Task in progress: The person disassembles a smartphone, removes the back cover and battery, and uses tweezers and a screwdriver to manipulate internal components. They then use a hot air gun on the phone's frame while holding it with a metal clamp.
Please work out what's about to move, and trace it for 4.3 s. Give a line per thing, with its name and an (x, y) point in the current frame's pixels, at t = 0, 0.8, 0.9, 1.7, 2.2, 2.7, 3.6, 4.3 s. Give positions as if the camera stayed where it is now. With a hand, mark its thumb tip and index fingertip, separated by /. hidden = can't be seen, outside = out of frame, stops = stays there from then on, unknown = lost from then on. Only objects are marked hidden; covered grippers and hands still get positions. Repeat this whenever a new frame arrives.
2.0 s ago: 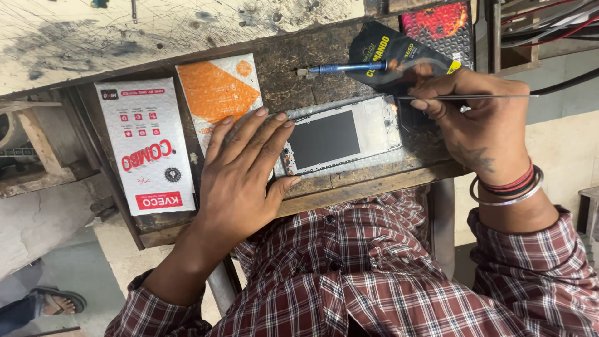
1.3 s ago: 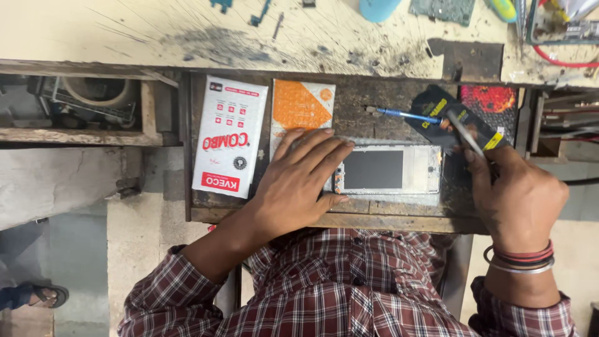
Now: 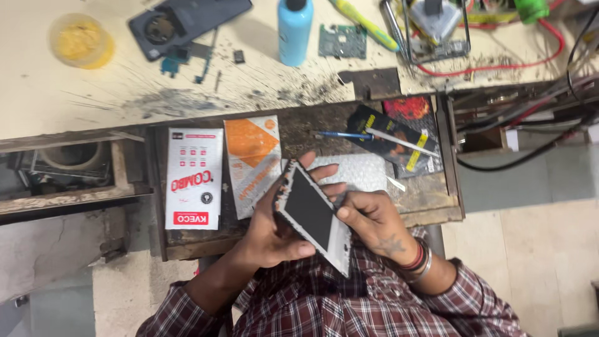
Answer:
opened smartphone body: (314, 217) (282, 210) (286, 208) (307, 203) (324, 217) (324, 218) (315, 217) (311, 202)
blue and yellow-green toothbrush: (360, 19) (360, 19) (360, 19) (422, 85) (386, 161) (345, 224) (371, 170) (392, 180)
left hand: (315, 245)/(310, 156) (256, 187)/(301, 166) (261, 186)/(303, 165) (276, 188)/(317, 171) (272, 191)/(337, 185) (270, 198)/(335, 193) (267, 194)/(333, 190) (291, 192)/(307, 176)
right hand: (340, 211)/(349, 222) (424, 139)/(431, 139) (421, 121)/(428, 118) (455, 125)/(454, 110) (422, 163)/(413, 157) (393, 227)/(380, 231) (408, 179)/(384, 165) (409, 188)/(403, 172)

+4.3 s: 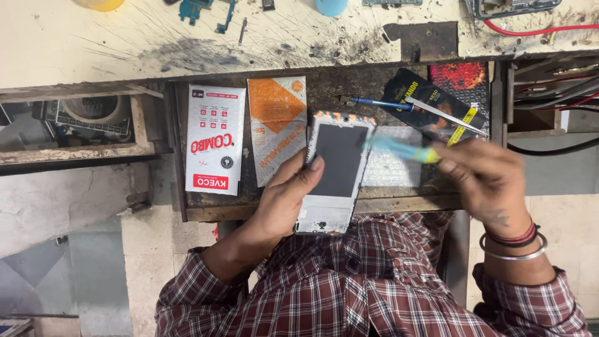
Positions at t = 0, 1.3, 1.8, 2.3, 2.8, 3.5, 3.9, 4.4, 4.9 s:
opened smartphone body: (335, 173) (311, 129) (348, 175) (338, 177) (337, 174) (349, 152) (354, 155) stops
blue and yellow-green toothbrush: (429, 155) (378, 209) (386, 184) (437, 150) (430, 164) (407, 135) stops
left hand: (315, 161)/(333, 144) (260, 124)/(321, 100) (301, 148)/(368, 148) (305, 149)/(365, 146) (309, 149)/(361, 142) (369, 182)/(356, 114) (359, 179)/(360, 124) stops
right hand: (445, 165)/(440, 148) (397, 215)/(386, 201) (433, 186)/(401, 173) (454, 157)/(453, 147) (443, 172)/(441, 156) (512, 81)/(519, 68) outside outside outside

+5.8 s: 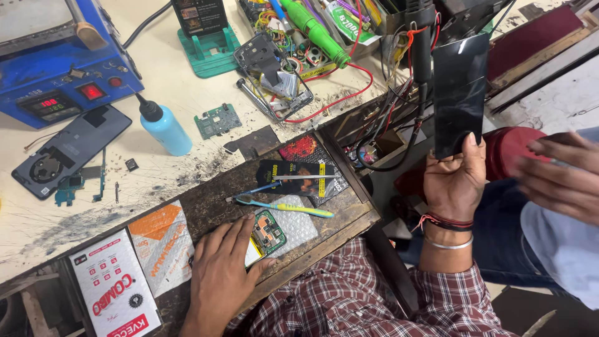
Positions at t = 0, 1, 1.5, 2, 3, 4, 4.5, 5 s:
grey phone midframe: (273, 77) (273, 77) (273, 77) (277, 68) (223, 258) (236, 244) (241, 244) (230, 245)
left hand: (270, 262)/(248, 216) (274, 259)/(253, 216) (275, 260)/(253, 216) (274, 262)/(252, 217) (177, 235)/(220, 186) (208, 237)/(253, 211) (216, 240)/(262, 210) (206, 234)/(250, 203)
right hand: (473, 137)/(472, 133) (406, 164)/(397, 153) (317, 115)/(296, 101) (307, 109)/(291, 98) (310, 127)/(301, 101) unknown

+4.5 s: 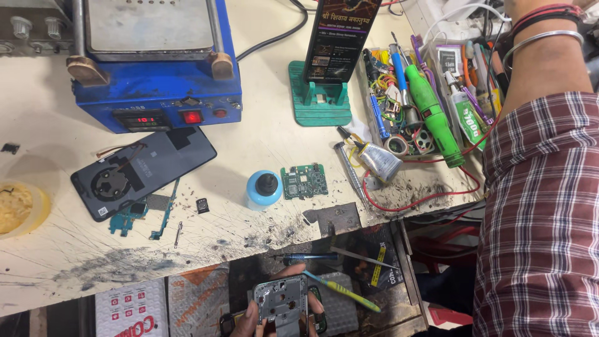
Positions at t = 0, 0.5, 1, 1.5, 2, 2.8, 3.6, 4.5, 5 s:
grey phone midframe: (285, 320) (282, 329) (289, 329) (291, 325) (287, 330) outside outside (285, 336) (285, 333)
green corded rotary tool: (431, 112) (431, 112) (449, 86) (477, 157) (376, 297) (373, 289) (370, 289) (373, 288) (380, 283)
left hand: (251, 295)/(300, 266) (249, 295)/(297, 263) (258, 282)/(305, 246) (253, 280)/(302, 243) (251, 286)/(300, 240) (258, 287)/(302, 267) (258, 286)/(301, 259) (257, 283)/(298, 257) (257, 283)/(296, 255)

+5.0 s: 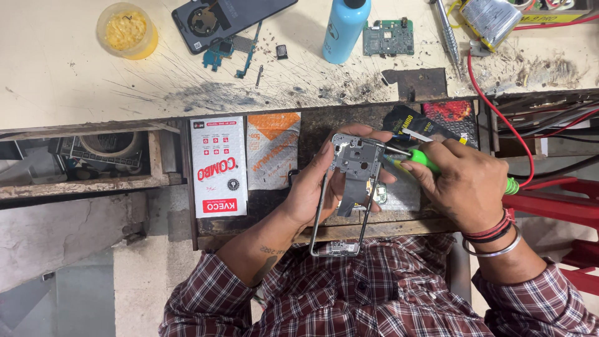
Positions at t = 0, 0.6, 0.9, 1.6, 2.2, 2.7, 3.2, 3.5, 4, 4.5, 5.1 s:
green corded rotary tool: (453, 169) (456, 170) (457, 170) (459, 167) (460, 166) (453, 165) (445, 168) (444, 179) stops
left hand: (326, 142)/(367, 127) (321, 140)/(363, 125) (320, 141)/(361, 125) (328, 141)/(370, 126) (333, 142)/(376, 128) (337, 144)/(380, 129) (334, 142)/(378, 122) (326, 140)/(374, 119) (327, 139)/(375, 122) (333, 141)/(380, 127) (331, 143)/(380, 128)
right hand: (403, 164)/(428, 155) (405, 164)/(430, 144) (406, 165)/(430, 146) (407, 165)/(432, 142) (405, 164)/(433, 151) (398, 162)/(428, 156) (393, 164)/(419, 153) (396, 175)/(417, 167) (391, 184)/(414, 173) (391, 179)/(419, 175) (393, 170)/(415, 164)

